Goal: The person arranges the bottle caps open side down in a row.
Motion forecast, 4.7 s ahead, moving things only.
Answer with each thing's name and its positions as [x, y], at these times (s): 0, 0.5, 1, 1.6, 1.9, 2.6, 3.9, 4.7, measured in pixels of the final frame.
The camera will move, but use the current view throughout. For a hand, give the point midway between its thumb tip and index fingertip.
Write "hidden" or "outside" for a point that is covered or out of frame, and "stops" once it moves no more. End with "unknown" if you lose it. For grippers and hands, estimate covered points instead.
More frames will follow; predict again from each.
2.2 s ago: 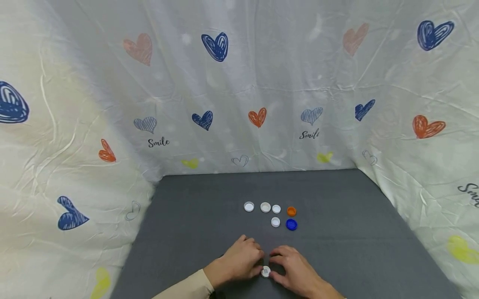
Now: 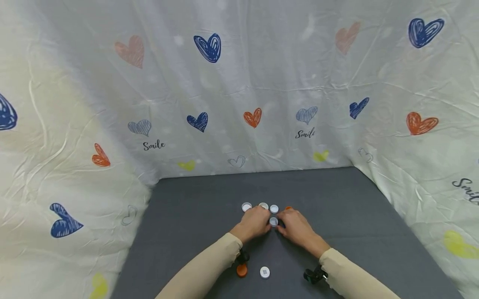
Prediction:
small white bottle cap: [273, 222] [274, 222] [274, 218] [268, 213] [266, 213] [264, 222] [260, 222] [262, 228]
left hand: [266, 224] [267, 222] [267, 220] [265, 213] [262, 213] [260, 224] [256, 224] [257, 229]
right hand: [275, 222] [275, 224] [274, 220] [269, 215] [267, 215] [264, 224] [264, 224] [264, 230]

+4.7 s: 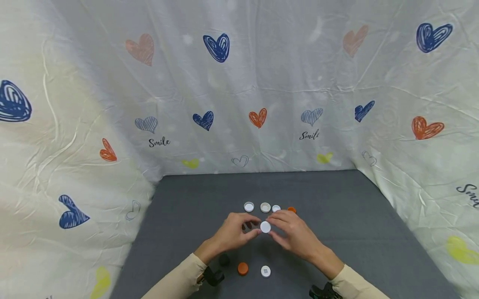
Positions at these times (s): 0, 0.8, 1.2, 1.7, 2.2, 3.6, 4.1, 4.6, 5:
small white bottle cap: [265, 227] [280, 234] [287, 253] [287, 266] stops
left hand: [260, 228] [276, 236] [282, 254] [280, 267] [280, 270] [280, 226] [282, 225] stops
right hand: [266, 229] [280, 237] [286, 255] [287, 268] [287, 271] [292, 224] stops

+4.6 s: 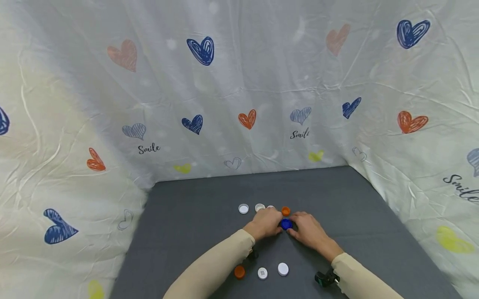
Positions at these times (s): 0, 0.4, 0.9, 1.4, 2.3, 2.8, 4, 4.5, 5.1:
blue bottle cap: [286, 224] [285, 224] [281, 222] [272, 221] [256, 222] [254, 225] [254, 225] [255, 224] [251, 222]
left hand: [279, 227] [279, 227] [276, 224] [268, 221] [254, 225] [251, 227] [250, 228] [249, 224] [247, 225]
right hand: [286, 226] [285, 227] [281, 224] [272, 222] [257, 224] [255, 227] [257, 226] [257, 226] [252, 224]

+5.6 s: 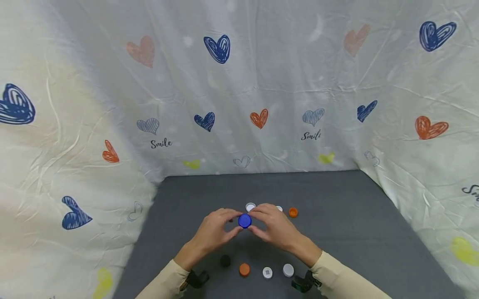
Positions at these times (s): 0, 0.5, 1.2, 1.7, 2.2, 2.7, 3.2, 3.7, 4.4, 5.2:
blue bottle cap: [245, 220] [231, 226] [228, 235] stops
left hand: [241, 223] [228, 228] [223, 238] [221, 238] [229, 214] [239, 203] [241, 207] [244, 209] [245, 211] [247, 203]
right hand: [247, 223] [233, 228] [230, 238] [231, 237] [243, 217] [251, 206] [252, 207] [253, 209] [253, 210] [252, 204]

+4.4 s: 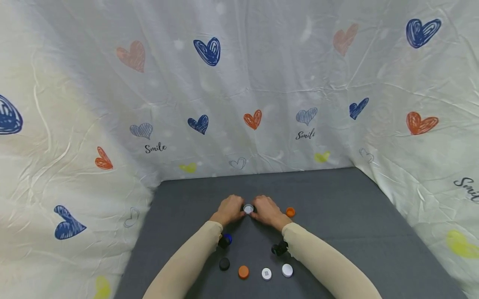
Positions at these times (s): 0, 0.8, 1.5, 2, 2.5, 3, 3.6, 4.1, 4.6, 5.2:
white bottle cap with translucent rim: [249, 208] [248, 204] [248, 203] [249, 209] [248, 217] [248, 219] [251, 217] stops
left hand: [241, 213] [244, 204] [245, 205] [246, 211] [245, 219] stops

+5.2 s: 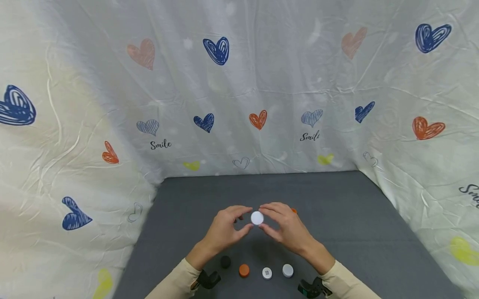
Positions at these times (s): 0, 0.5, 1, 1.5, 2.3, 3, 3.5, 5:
white bottle cap with translucent rim: [257, 218] [256, 218] [251, 223] [248, 232] [246, 240] stops
left hand: [251, 219] [252, 221] [248, 225] [242, 234] [241, 241] [240, 231] [251, 214] [261, 211]
right hand: [257, 220] [256, 220] [252, 226] [247, 234] [246, 242] [254, 229] [264, 213] [271, 211]

